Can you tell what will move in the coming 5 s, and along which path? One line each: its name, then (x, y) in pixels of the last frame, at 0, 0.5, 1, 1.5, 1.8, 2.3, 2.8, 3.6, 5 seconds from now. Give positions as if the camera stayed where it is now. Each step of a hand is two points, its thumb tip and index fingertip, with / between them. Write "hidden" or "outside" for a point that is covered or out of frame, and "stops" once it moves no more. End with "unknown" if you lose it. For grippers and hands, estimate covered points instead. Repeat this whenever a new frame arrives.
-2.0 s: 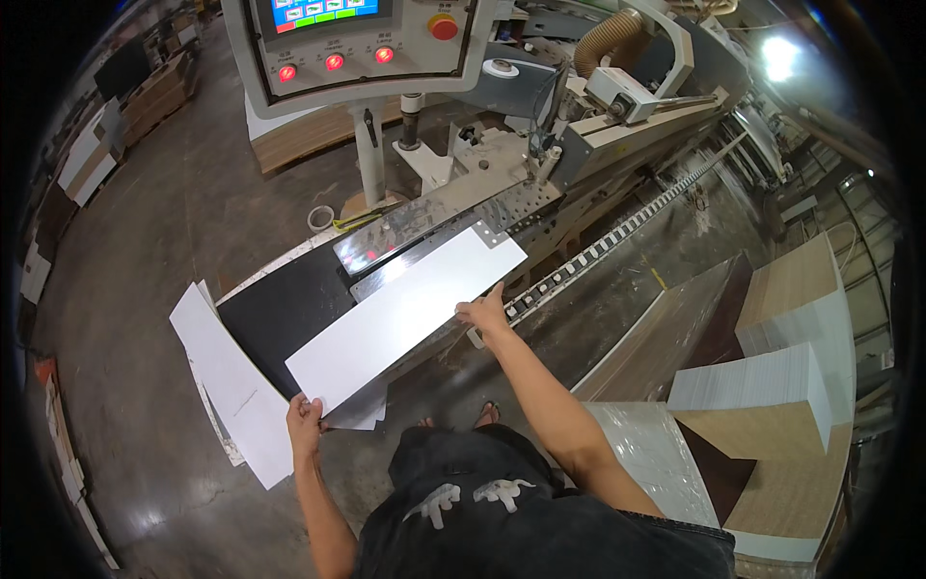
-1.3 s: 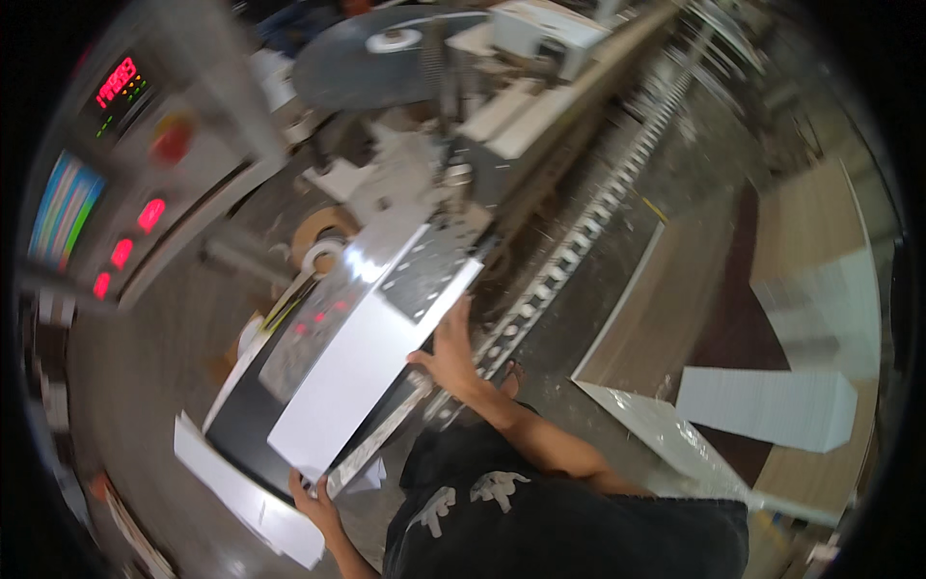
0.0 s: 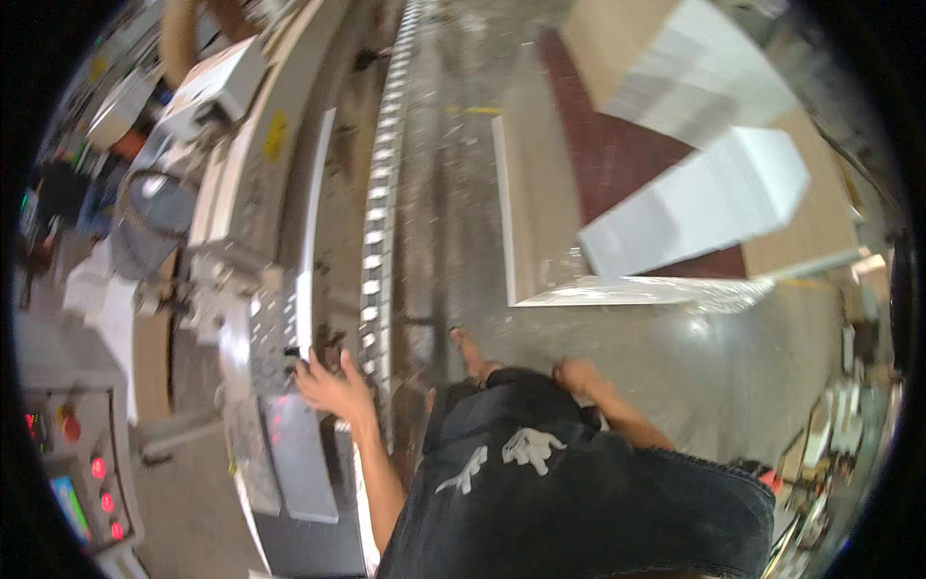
white laminated board: (774, 174) (774, 174) (783, 165) (788, 185) (746, 324) (381, 503) (321, 479) (298, 421) hidden
left hand: (344, 353)/(309, 353) (637, 294)/(638, 264) (726, 174)/(694, 144) (714, 221)/(687, 221) outside/(468, 566) outside (369, 556)/(355, 554) (351, 524)/(330, 531) (499, 391)/(491, 366)
right hand: (558, 374)/(562, 373) (594, 445)/(590, 445) (622, 397)/(616, 395) (635, 362)/(626, 345) (730, 335)/(701, 289) (410, 428)/(415, 430) (334, 421)/(333, 377) (329, 352)/(320, 317) (502, 377)/(495, 362)

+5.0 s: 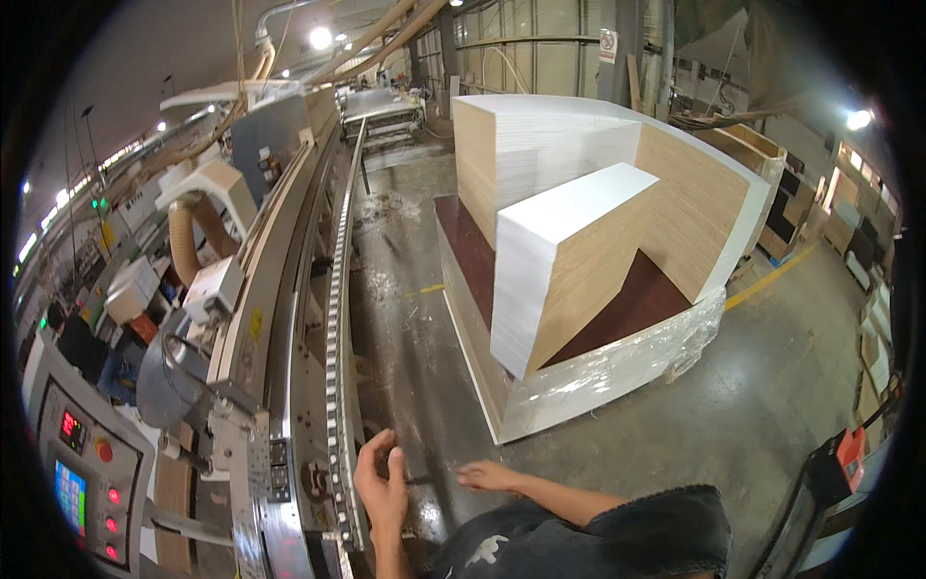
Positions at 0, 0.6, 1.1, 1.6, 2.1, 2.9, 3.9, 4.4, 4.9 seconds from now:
white laminated board: (582, 200) (594, 192) (576, 210) (386, 472) outside (295, 565) (289, 479) (267, 398) hidden
left hand: (396, 452)/(389, 436) (517, 245)/(501, 230) (464, 290)/(447, 292) outside outside outside (320, 534)/(295, 545) (322, 535)/(299, 529) (450, 360)/(434, 331)
right hand: (457, 481)/(455, 474) (551, 423)/(542, 424) (557, 358)/(529, 353) (453, 429)/(441, 439) (338, 549)/(343, 547) (318, 532)/(309, 500) (313, 490)/(318, 488) (313, 466)/(311, 477) (503, 510)/(481, 497)

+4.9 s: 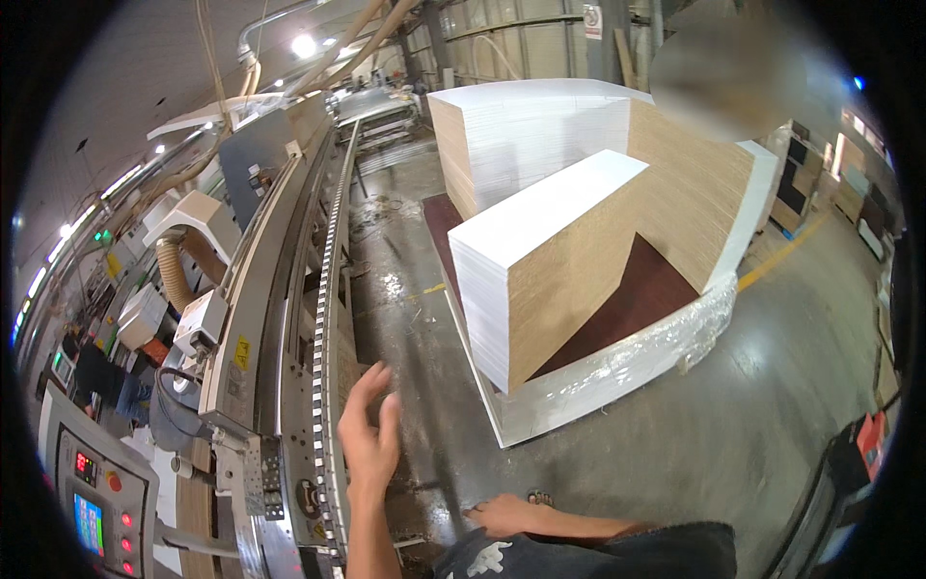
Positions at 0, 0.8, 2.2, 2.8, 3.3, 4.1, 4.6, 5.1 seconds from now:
white laminated board: (553, 203) (543, 202) outside (305, 576) (292, 537) (279, 458) hidden hidden
left hand: (395, 399)/(379, 368) (450, 244)/(429, 251) outside outside outside (307, 569)/(293, 570) (284, 539)/(278, 528) (490, 310)/(469, 288)
right hand: (488, 528)/(468, 515) (543, 466)/(535, 444) (324, 560)/(325, 547) (319, 538)/(311, 515) (310, 491)/(303, 469) (277, 484)/(283, 497) (377, 512)/(374, 501) (514, 519)/(495, 501)

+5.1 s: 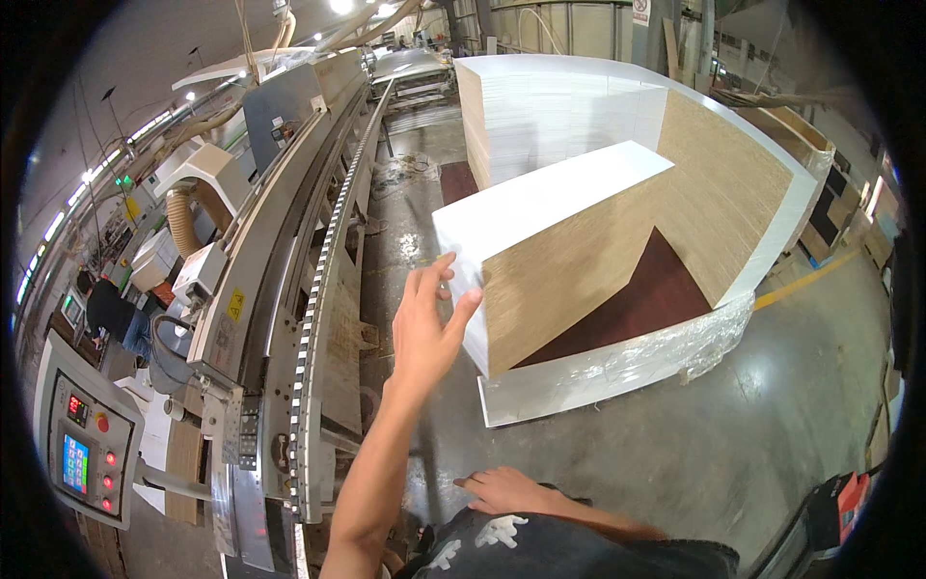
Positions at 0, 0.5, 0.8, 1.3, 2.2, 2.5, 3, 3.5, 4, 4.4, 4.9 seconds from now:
white laminated board: (557, 195) (566, 185) (570, 191) (418, 334) (280, 545) (270, 526) (269, 501) (272, 469) (259, 401) hidden hidden
left hand: (465, 294)/(449, 266) (462, 252)/(446, 232) (467, 265)/(472, 238) (288, 454)/(283, 452) outside outside outside (289, 540)/(276, 544) (275, 469)/(267, 474) (268, 472)/(262, 454) (522, 457)/(523, 444)
right hand: (472, 508)/(456, 485) (514, 479)/(504, 455) (509, 467)/(501, 441) (527, 312)/(489, 303) (295, 515)/(294, 497) (285, 502)/(294, 465) (284, 481)/(294, 446) (277, 421)/(293, 394) (256, 394)/(255, 429) (299, 473)/(318, 511) (541, 446)/(539, 474)

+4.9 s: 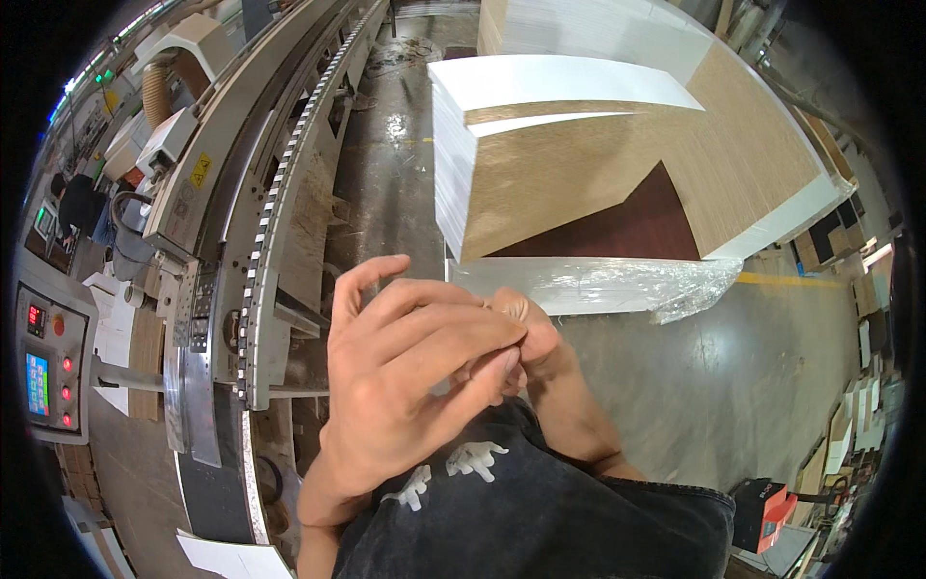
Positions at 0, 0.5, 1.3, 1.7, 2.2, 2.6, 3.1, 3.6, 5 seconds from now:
left hand: (499, 354)/(504, 335) (507, 332)/(514, 334) (359, 352)/(353, 348) (343, 349)/(333, 342) (348, 330)/(332, 329) (354, 322)/(343, 313) (343, 330)/(340, 321) (381, 329)/(370, 323) (452, 96)/(440, 107)
right hand: (527, 342)/(512, 379) (555, 327)/(487, 359) (407, 342)/(402, 380) (375, 336)/(380, 364) (377, 322)/(386, 350) (378, 314)/(392, 353) (398, 319)/(383, 359) (416, 320)/(394, 348) (489, 318)/(470, 319)

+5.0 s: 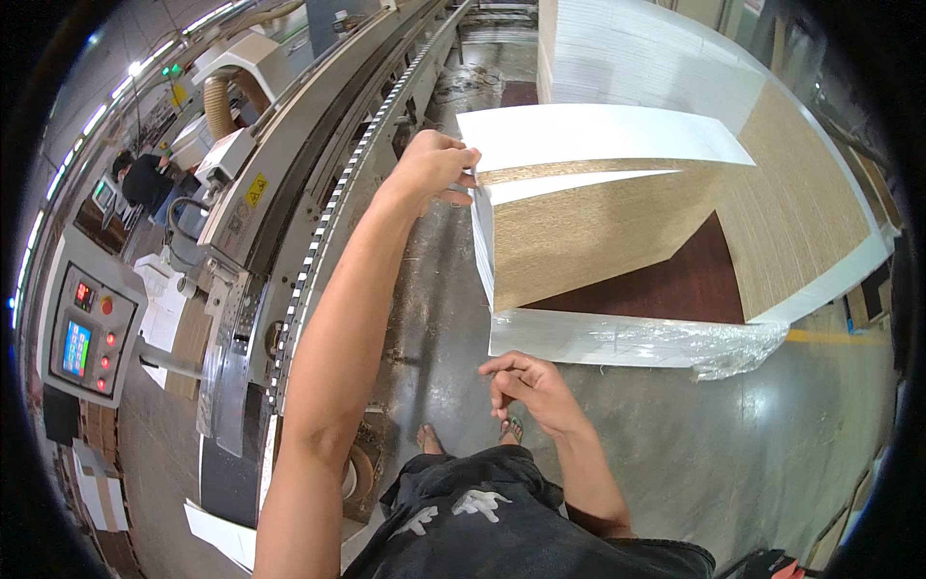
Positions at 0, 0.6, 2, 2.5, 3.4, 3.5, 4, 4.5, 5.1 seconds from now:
white laminated board: (608, 136) (626, 127) (251, 427) (235, 419) (239, 358) (249, 355) (255, 290) hidden hidden
white laminated board: hidden hidden (593, 137) (593, 137) (593, 137) (593, 137) (593, 137) (593, 137) (622, 144)
left hand: (481, 149)/(474, 157) (500, 174)/(468, 140) (270, 523)/(265, 516) (264, 499)/(252, 498) (258, 446)/(238, 445) (260, 431)/(239, 432) (267, 363)/(250, 369) (367, 255)/(374, 244) (452, 172)/(443, 189)
right hand: (496, 376)/(480, 373) (445, 396)/(435, 390) (291, 396)/(296, 389) (273, 386)/(276, 355) (286, 325)/(279, 301) (284, 308)/(281, 284) (429, 394)/(440, 399) (461, 408)/(473, 408) (488, 389)/(496, 381)

